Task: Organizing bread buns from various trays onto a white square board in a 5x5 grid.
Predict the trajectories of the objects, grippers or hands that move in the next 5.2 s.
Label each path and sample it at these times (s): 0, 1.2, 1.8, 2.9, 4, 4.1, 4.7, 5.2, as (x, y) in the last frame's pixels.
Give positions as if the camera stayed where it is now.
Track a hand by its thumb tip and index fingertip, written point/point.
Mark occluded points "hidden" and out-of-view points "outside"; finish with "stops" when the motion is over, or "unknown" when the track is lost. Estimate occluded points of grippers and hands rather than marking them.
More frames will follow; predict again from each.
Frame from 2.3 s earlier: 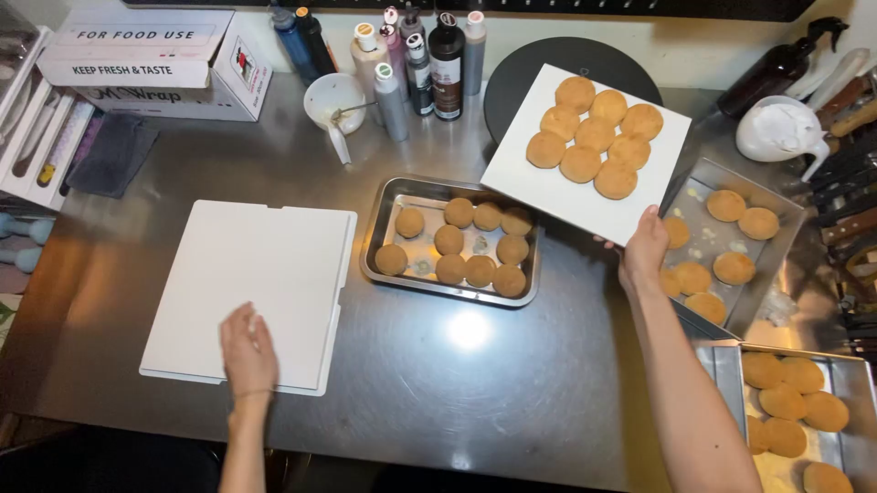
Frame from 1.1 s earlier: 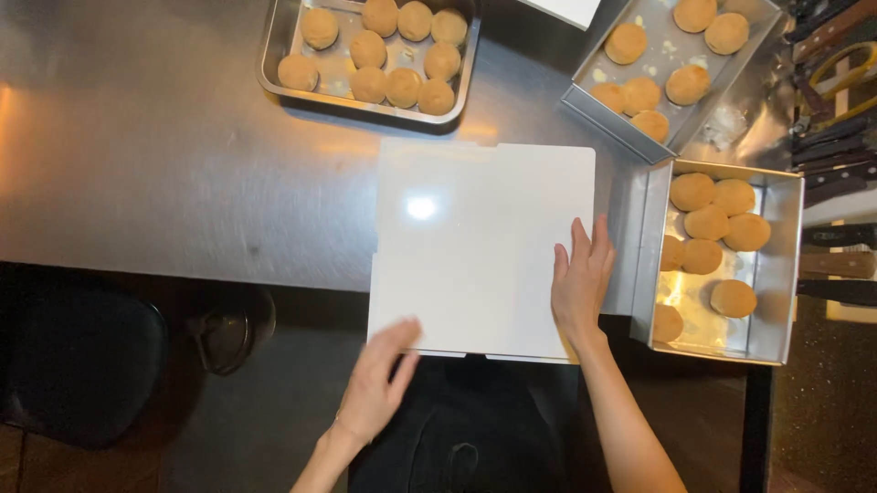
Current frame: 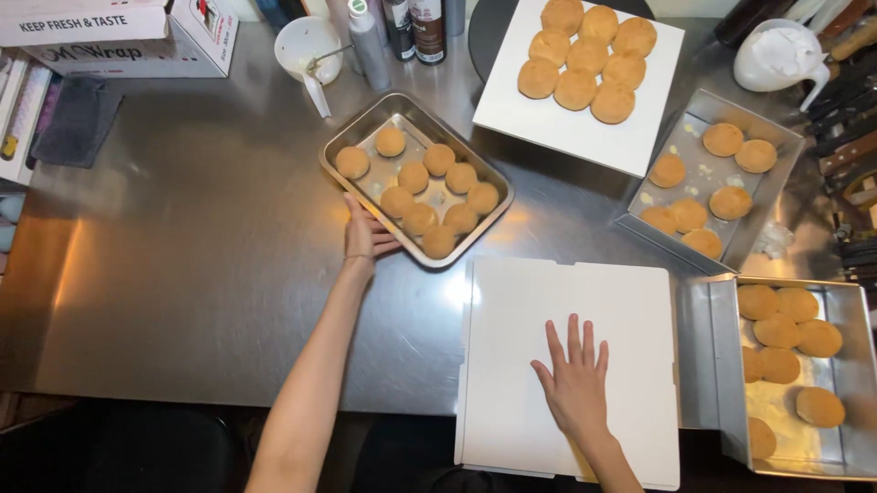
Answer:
large white square board: (569, 370) (535, 338) stops
rounded steel tray: (417, 181) (333, 285) stops
round golden bun: (352, 163) hidden (369, 229) (462, 268) stops
round golden bun: (391, 141) hidden (653, 302) (497, 268) (493, 269) stops
round golden bun: (412, 177) (412, 177) (412, 177) (412, 177) (412, 177) (412, 177) (311, 282) (453, 257)
round golden bun: (438, 159) (438, 159) (438, 159) (438, 159) (438, 159) (438, 159) (365, 277) (524, 274)
left hand: (347, 197)/(387, 215) (308, 244)/(312, 236) (377, 236)/(381, 219) (480, 278)/(457, 247) (446, 305)/(426, 258) (372, 291)/(358, 258) (328, 305)/(330, 270) (470, 282)/(455, 225)
right hand: (532, 364)/(549, 324) (345, 251)/(327, 231) (630, 294)/(677, 294) (489, 287)/(495, 250) (482, 293)/(492, 250) (471, 279)/(488, 242) (354, 290)/(363, 268) (502, 283)/(532, 253)

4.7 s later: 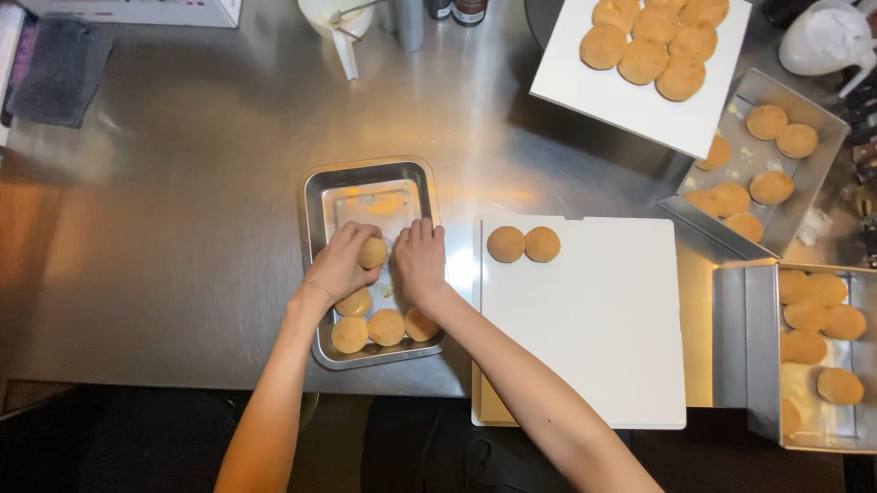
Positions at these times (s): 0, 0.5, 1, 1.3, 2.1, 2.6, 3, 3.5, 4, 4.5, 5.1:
round golden bun: (506, 244) (506, 244) (506, 244) (506, 244) (515, 239) (518, 237) (524, 233) (524, 233) (513, 237) (512, 239) (514, 232)
round golden bun: (371, 252) (532, 236) (591, 240) (588, 235) hidden hidden (588, 237) (587, 234) hidden hidden hidden
round golden bun: (411, 246) (592, 253) (637, 241) (629, 238) (628, 241) (628, 241) (624, 237) stops
left hand: (377, 275)/(381, 239) (550, 260)/(540, 198) (594, 260)/(604, 208) (589, 257)/(595, 205) (523, 261)/(515, 215) (526, 260)/(517, 208) (587, 260)/(598, 210) (589, 252)/(599, 201) (519, 265)/(503, 209) (518, 261)/(507, 207) (509, 266)/(490, 209)
right hand: (400, 260)/(411, 238) (569, 261)/(603, 231) (618, 255)/(657, 216) (615, 258)/(653, 218) (545, 263)/(574, 212) (542, 261)/(556, 210) (608, 260)/(639, 213) (609, 253)/(644, 207) (560, 270)/(585, 221) (561, 254)/(549, 224) (539, 265)/(544, 216)

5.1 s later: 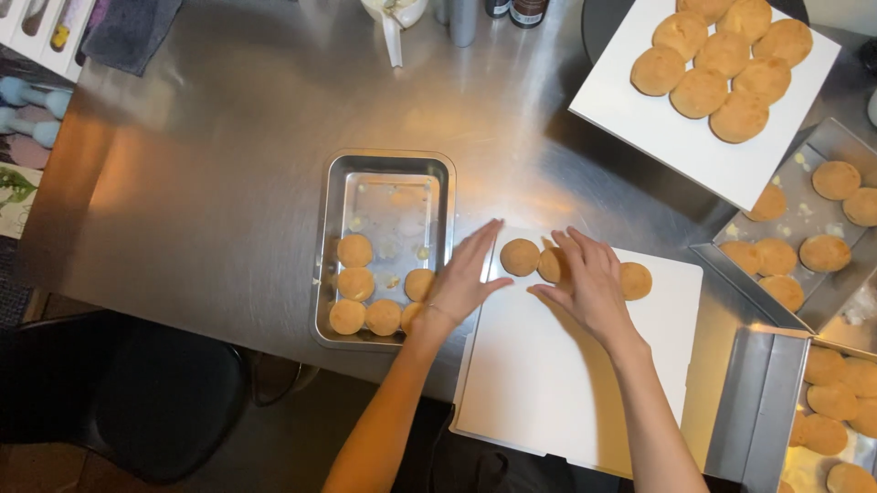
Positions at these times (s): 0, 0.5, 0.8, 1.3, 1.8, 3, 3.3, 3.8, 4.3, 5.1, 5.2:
round golden bun: (552, 264) (558, 256) stops
round golden bun: (355, 251) (355, 249) (404, 241) (682, 298) (682, 318) (700, 282) (699, 285) (708, 294) (691, 292) (684, 293) (684, 293)
left hand: (509, 282)/(498, 221) (369, 262)/(347, 236) (427, 249)/(397, 226) (662, 333)/(648, 298) (569, 308)/(555, 256) (691, 352)/(703, 333) (632, 289)/(650, 252) (603, 289)/(617, 224) (595, 281)/(604, 246) (558, 283)/(569, 223) (537, 277)/(543, 220)
right hand: (539, 287)/(553, 238) (420, 296)/(422, 273) (446, 298)/(464, 259) (660, 309)/(702, 283) (659, 327)/(700, 308) (677, 294)/(713, 268) (679, 298)/(713, 268) (688, 308)/(721, 276) (672, 305)/(702, 275) stops

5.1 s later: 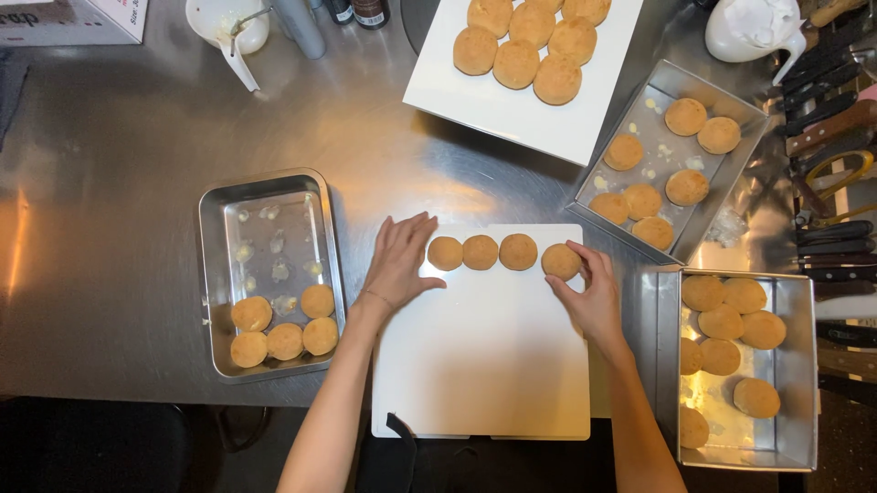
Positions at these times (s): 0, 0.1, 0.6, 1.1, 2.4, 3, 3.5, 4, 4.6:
round golden bun: (518, 252) (518, 252) (518, 252) (522, 244) (522, 250) (475, 295) (428, 322) (423, 322) (382, 328)
round golden bun: (687, 188) (687, 188) (687, 188) (687, 188) (687, 188) (687, 188) (679, 187) (524, 249) (519, 249)
left hand: (442, 282)/(434, 223) (421, 280)/(412, 225) (422, 275)/(414, 231) (528, 264)/(525, 225) (524, 272)/(521, 230) (491, 318)/(475, 280) (447, 337)/(421, 308) (442, 339)/(416, 309) (399, 344)/(373, 313)
right hand: (548, 278)/(567, 245) (548, 278)/(568, 244) (553, 280)/(572, 243) (556, 268)/(574, 231) (551, 269)/(568, 235) (693, 214)/(716, 189) (681, 204)/(677, 171) (536, 262)/(515, 244) (524, 265)/(515, 234)

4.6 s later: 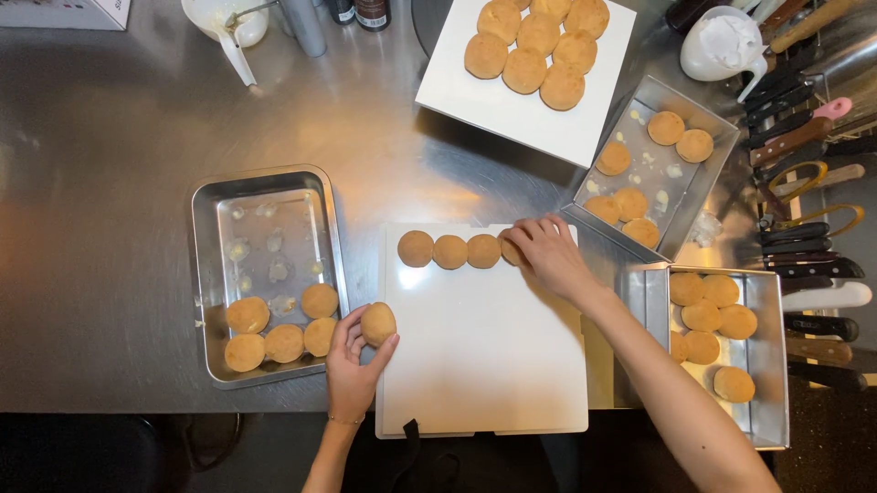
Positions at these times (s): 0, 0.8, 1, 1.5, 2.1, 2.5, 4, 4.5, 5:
round golden bun: (378, 323) (406, 288) (412, 281) (408, 285) (438, 294) (440, 269) stops
round golden bun: (319, 300) (319, 300) (319, 300) (319, 300) (319, 300) (319, 300) (387, 293) (501, 286) (514, 269)
left hand: (396, 339)/(369, 308) (424, 301)/(395, 272) (431, 293)/(404, 264) (421, 303)/(395, 255) (439, 312)/(418, 277) (417, 292)/(400, 271) (400, 305)/(380, 270) (502, 302)/(486, 265) (424, 298)/(407, 275)
right hand: (519, 262)/(510, 233) (519, 275)/(537, 222) (539, 269)/(554, 232) (524, 280)/(558, 235) (454, 298)/(460, 280) (450, 307)/(465, 281) (456, 324)/(479, 289) (488, 301)/(513, 270) (498, 301)/(532, 276)

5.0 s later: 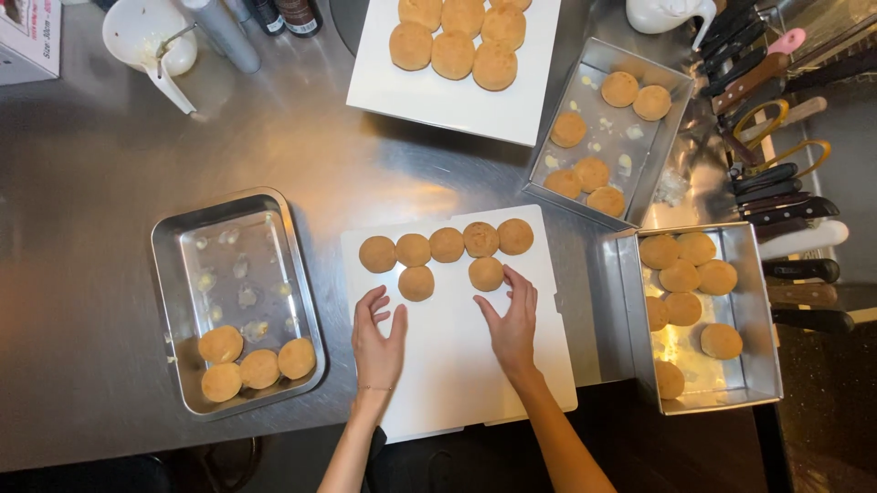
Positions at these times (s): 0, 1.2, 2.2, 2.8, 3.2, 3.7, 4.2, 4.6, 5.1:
round golden bun: (567, 129) (566, 136) (517, 257) (523, 261) stops
round golden bun: (591, 174) (591, 174) (591, 174) (591, 174) (591, 174) (611, 160) (449, 271) stops
left hand: (401, 309)/(381, 289) (389, 286)/(383, 272) (386, 285)/(378, 270) (485, 289)/(464, 262) (471, 316)/(457, 289) (418, 330)/(403, 311) (413, 285)/(397, 273) (411, 286)/(395, 269) (443, 294)/(417, 263)
right hand: (477, 298)/(506, 268) (559, 155)/(577, 120) (504, 280)/(542, 238) (532, 283)/(553, 249) (610, 187)/(626, 156) (599, 174)/(617, 140) (457, 290)/(443, 248) (455, 286)/(448, 254) (508, 309)/(506, 302)

